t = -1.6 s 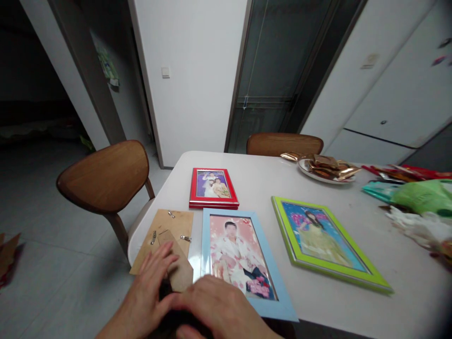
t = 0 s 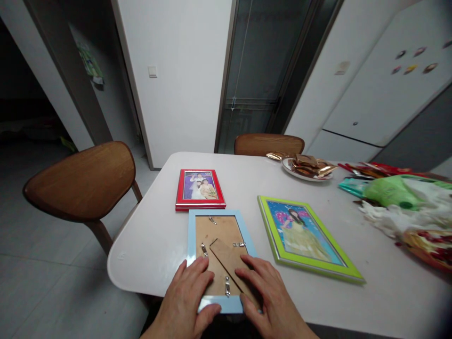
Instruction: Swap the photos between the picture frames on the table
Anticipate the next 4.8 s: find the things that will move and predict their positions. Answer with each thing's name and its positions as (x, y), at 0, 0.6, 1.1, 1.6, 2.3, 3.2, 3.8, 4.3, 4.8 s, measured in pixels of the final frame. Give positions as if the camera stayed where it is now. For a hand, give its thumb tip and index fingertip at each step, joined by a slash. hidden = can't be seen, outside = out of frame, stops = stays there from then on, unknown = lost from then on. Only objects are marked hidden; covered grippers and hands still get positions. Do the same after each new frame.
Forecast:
light blue picture frame: (222, 256) (221, 253) (222, 254) (220, 254) (220, 255) (220, 257) (222, 256) (221, 256) (245, 259)
brown backing board with stand: (222, 253) (221, 251) (221, 251) (220, 252) (220, 252) (220, 254) (222, 254) (221, 254) (244, 255)
left hand: (213, 306)/(215, 280) (214, 313)/(213, 298) (215, 312)/(214, 298) (215, 312)/(214, 298) (214, 313)/(215, 293) (211, 315)/(213, 298) (211, 311)/(213, 296) (210, 311)/(212, 297) (225, 318)/(221, 304)
right hand: (245, 293)/(235, 274) (245, 248)/(236, 239) (246, 248)/(235, 239) (237, 252)/(226, 244) (205, 254)/(195, 256) (212, 219)/(213, 222) (232, 296)/(220, 291) (226, 302)/(222, 301) (288, 275)/(274, 260)

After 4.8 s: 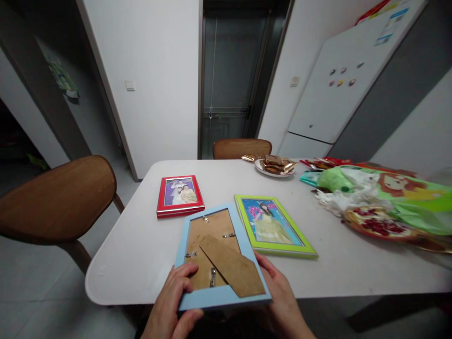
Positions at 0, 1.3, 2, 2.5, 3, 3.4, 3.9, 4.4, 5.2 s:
light blue picture frame: (216, 252) (272, 209) (270, 212) stops
larger red picture frame: (180, 193) (180, 193) (179, 194) (205, 221) (201, 264) (200, 257) (201, 259) (198, 260) (198, 251)
brown backing board with stand: hidden hidden hidden hidden (190, 263) (191, 254) (189, 252) (185, 252) (183, 248)
purple wedding photo: (180, 192) (180, 192) (179, 193) (199, 220) hidden hidden hidden hidden hidden
left hand: (198, 306)/(195, 295) (263, 233)/(254, 213) (179, 217)/(179, 206) (196, 224)/(191, 206) (171, 262)/(170, 239) (166, 254)/(165, 234) (169, 261)/(166, 236) (170, 258)/(167, 238) (168, 252)/(166, 232)
right hand: (252, 260)/(243, 250) (293, 210)/(295, 207) (205, 211)/(207, 203) (212, 223)/(214, 199) unknown

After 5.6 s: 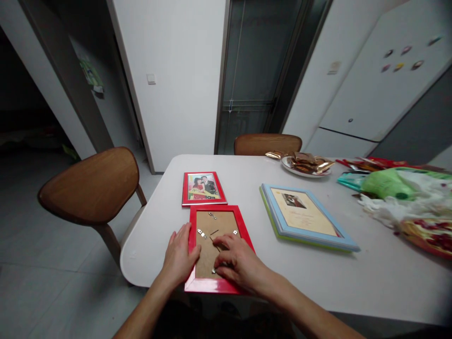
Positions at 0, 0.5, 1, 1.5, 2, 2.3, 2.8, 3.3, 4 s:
larger red picture frame: (220, 246) (222, 247) (226, 249) (234, 249) (234, 247) (233, 249) (235, 250) (229, 247) (229, 247)
brown backing board with stand: (220, 244) (222, 245) (177, 237) (167, 248) (157, 248) stops
purple wedding photo: hidden hidden (224, 246) (232, 245) (223, 231) (190, 239) (197, 244) (192, 230) (238, 248)
left hand: (195, 244)/(192, 224) (197, 244)/(193, 225) (163, 233)/(162, 233) (155, 239)/(149, 225) (230, 270)/(240, 234) (173, 251)/(164, 228) (175, 266)/(175, 243) (191, 259)/(196, 231) (217, 276)/(213, 245)
right hand: (220, 272)/(215, 270) (226, 252)/(220, 237) (236, 237)/(234, 224) (252, 235)/(250, 214) (246, 228)/(252, 209) (254, 234)/(253, 217) (245, 233)/(243, 220) (206, 222)/(212, 199) (250, 231)/(241, 217)

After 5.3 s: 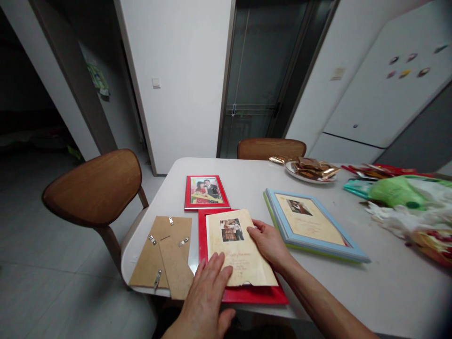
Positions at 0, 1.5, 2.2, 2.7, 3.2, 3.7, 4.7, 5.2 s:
larger red picture frame: (235, 253) (235, 253) (235, 253) (235, 249) (234, 249) (234, 248) (225, 250) (227, 250)
brown backing board with stand: (166, 251) (162, 255) (231, 247) (233, 246) (232, 247) (233, 246) (225, 246) (225, 247)
left hand: (221, 311)/(232, 270) (162, 287)/(160, 259) (217, 278)/(221, 263) (227, 302)/(223, 282) (228, 304)/(223, 283) (224, 303)/(221, 287) (218, 303)/(216, 287) (218, 304)/(215, 288)
right hand: (247, 228)/(242, 220) (186, 287)/(177, 256) (252, 278)/(242, 259) (243, 243)/(238, 237) (245, 245)/(240, 239) (233, 277)/(227, 277) (209, 235)/(205, 239) (213, 224)/(213, 225)

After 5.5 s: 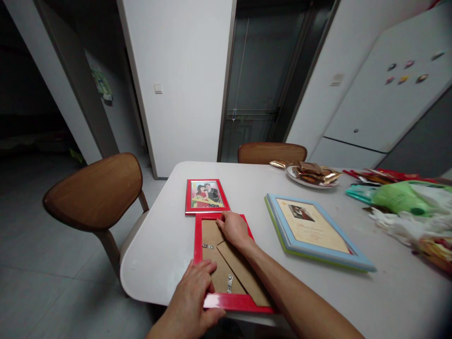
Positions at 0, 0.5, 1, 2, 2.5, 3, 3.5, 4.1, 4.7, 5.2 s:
larger red picture frame: (229, 259) (232, 261) (364, 253) (320, 222) (322, 227) stops
purple wedding photo: hidden hidden (351, 248) (322, 220) (321, 225) stops
smaller red picture frame: (206, 196) (206, 196) (206, 196) (206, 196) (221, 223) (226, 244) (228, 225) (215, 240) (224, 249) (224, 247)
photo of couple in red and black: (206, 195) (206, 195) (206, 195) (206, 195) (220, 222) (225, 242) (226, 221) hidden hidden hidden
left hand: (216, 316)/(214, 299) (229, 311)/(225, 293) (303, 284)/(252, 225) (264, 219)/(258, 203) (233, 302)/(225, 251) (233, 316)/(227, 279) (210, 260)/(212, 242) (185, 239)/(185, 231) (193, 271)/(197, 257) (214, 293)/(212, 281)
right hand: (218, 220)/(220, 222) (260, 224)/(256, 219) unknown

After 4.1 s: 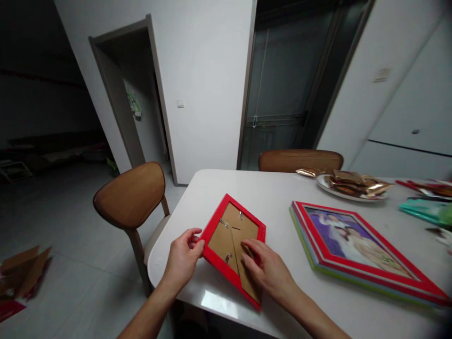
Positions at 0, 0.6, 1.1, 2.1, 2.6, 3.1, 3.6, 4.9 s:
smaller red picture frame: (234, 245) (244, 254) (243, 252) (248, 256) (250, 256) (250, 257) (251, 261) (254, 255)
small brown backing board with stand: (235, 244) (242, 250) (242, 250) (247, 254) (248, 254) (249, 254) (232, 243) (186, 248)
left hand: (205, 239)/(205, 232) (213, 271)/(216, 258) (233, 296)/(230, 283) (240, 302)/(233, 289) (240, 302)/(235, 288) (241, 302)/(236, 288) (216, 246)/(212, 233) (219, 247)/(220, 225)
right hand: (244, 253)/(239, 242) (250, 273)/(244, 258) (241, 269)/(235, 264) (225, 240)/(227, 243) (241, 229)/(241, 227) (245, 253)/(247, 241) (238, 246)/(235, 234) (272, 242)/(275, 225)

